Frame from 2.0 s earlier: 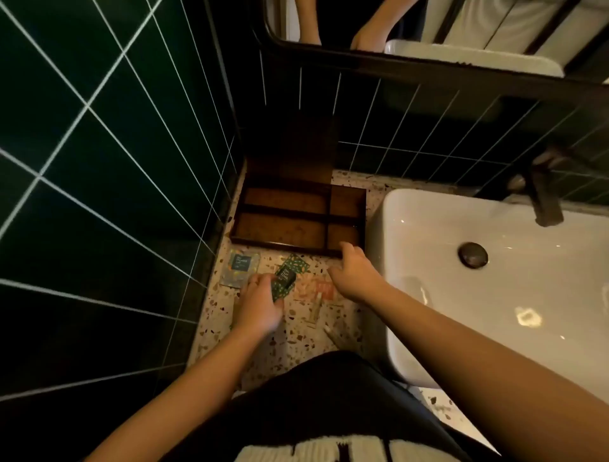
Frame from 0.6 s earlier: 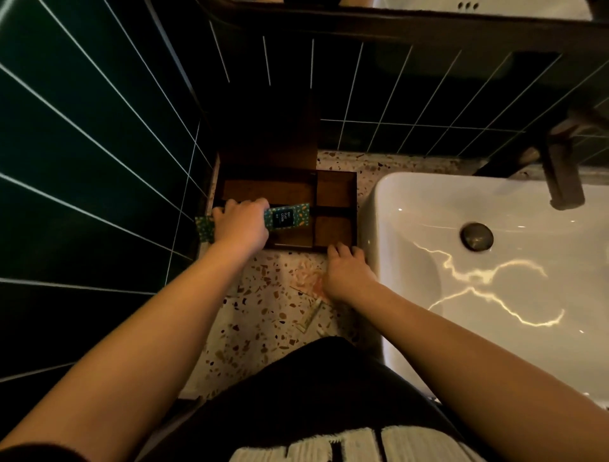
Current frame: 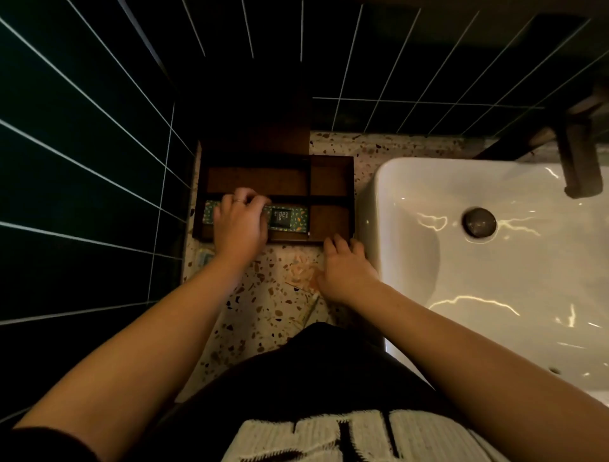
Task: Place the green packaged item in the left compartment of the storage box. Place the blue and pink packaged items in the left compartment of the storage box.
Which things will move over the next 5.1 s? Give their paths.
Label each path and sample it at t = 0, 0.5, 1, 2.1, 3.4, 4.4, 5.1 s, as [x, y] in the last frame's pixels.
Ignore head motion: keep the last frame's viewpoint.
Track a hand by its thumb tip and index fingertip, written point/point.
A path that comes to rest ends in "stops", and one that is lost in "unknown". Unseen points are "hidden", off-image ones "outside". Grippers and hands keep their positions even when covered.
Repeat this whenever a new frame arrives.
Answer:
small blue-label packet: [204, 260] [204, 260] hidden [230, 266] [225, 213] [230, 211] [224, 215]
small pink packet: [304, 272] [304, 272] [304, 272] [299, 265] [261, 220] [258, 220] [262, 224]
left hand: [263, 217]/[264, 202] [280, 228]/[273, 210] [245, 241]/[237, 227] [231, 281]/[211, 269] [217, 218]/[214, 216] [234, 223]/[225, 211] [245, 242]/[244, 236]
right hand: [316, 270]/[328, 236] [314, 274]/[328, 235] [307, 278]/[302, 254] [307, 266]/[304, 265] [277, 211]/[266, 201] [279, 243]/[269, 231] [295, 250]/[287, 244]

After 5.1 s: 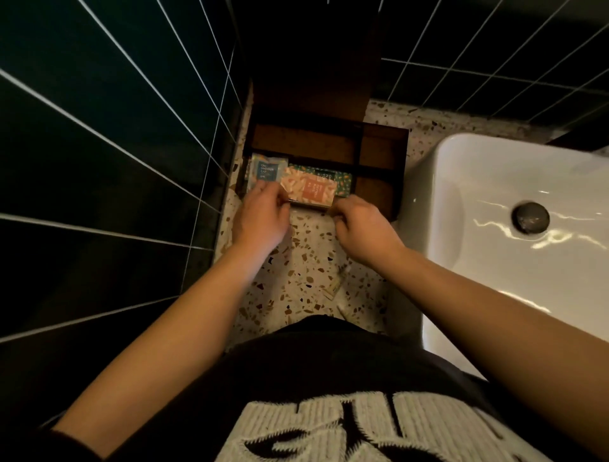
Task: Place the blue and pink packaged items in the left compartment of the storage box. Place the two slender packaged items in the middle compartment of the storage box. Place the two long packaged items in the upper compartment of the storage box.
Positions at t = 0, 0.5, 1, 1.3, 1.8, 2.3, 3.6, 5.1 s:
slender cream sachet: [338, 280] [338, 273] [330, 282] [311, 278] [303, 209] [327, 181] [338, 193] [338, 193]
slender cream sachet: [344, 307] [343, 308] [338, 311] [343, 298] [350, 207] [350, 182] [346, 194] [346, 194]
left hand: [287, 203]/[287, 197] [341, 275]/[332, 268] [329, 284]/[321, 279] [317, 278]/[308, 277] [313, 209]/[312, 212] [328, 176]/[328, 174] [337, 184]/[337, 182] outside
right hand: [339, 217]/[330, 211] [350, 314]/[352, 306] [352, 316]/[350, 309] [346, 304]/[351, 300] [344, 217]/[349, 186] [358, 156]/[357, 152] [374, 186]/[372, 176] outside

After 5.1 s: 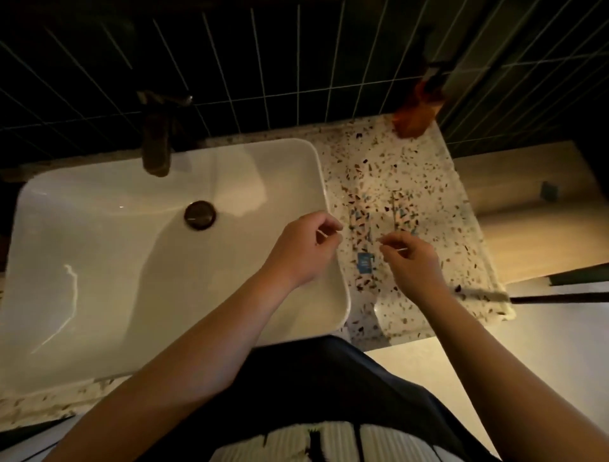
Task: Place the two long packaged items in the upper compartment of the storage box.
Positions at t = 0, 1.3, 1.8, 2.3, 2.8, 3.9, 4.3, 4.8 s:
long triangle-patterned packet: [362, 233] [388, 236] [227, 238] outside outside outside outside outside
long triangle-patterned packet: [404, 224] [420, 229] [303, 205] [52, 228] outside outside outside outside
left hand: [340, 233]/[341, 230] [389, 231]/[383, 229] [237, 224]/[246, 228] [9, 255]/[11, 260] outside outside outside outside
right hand: [384, 245]/[379, 240] [412, 242]/[419, 252] [305, 217]/[303, 220] [68, 250]/[73, 245] outside outside outside outside

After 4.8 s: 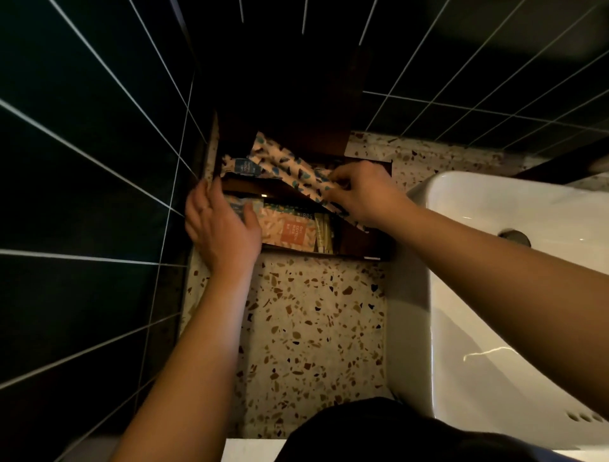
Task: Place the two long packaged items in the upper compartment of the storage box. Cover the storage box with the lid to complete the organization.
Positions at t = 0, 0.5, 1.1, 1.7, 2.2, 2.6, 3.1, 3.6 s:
long triangle-patterned packet: [306, 179] [276, 182] [276, 184] [288, 184] [288, 184] hidden hidden hidden
dark wooden box lid: [287, 98] [287, 98] [287, 98] [289, 102] [288, 108] [275, 173] [278, 198] [278, 199]
left hand: [247, 204]/[217, 181] [253, 210]/[207, 187] [255, 209]/[207, 187] [259, 145]/[215, 118] [216, 115]/[210, 106] [166, 167]/[209, 150] [228, 215]/[210, 190] [236, 219]/[218, 198]
right hand: [325, 186]/[325, 172] [298, 179]/[296, 168] [306, 190]/[295, 185] [339, 149]/[355, 127] [349, 142]/[352, 128] [355, 168]/[345, 167] [337, 200]/[341, 201] [342, 200]/[339, 200]

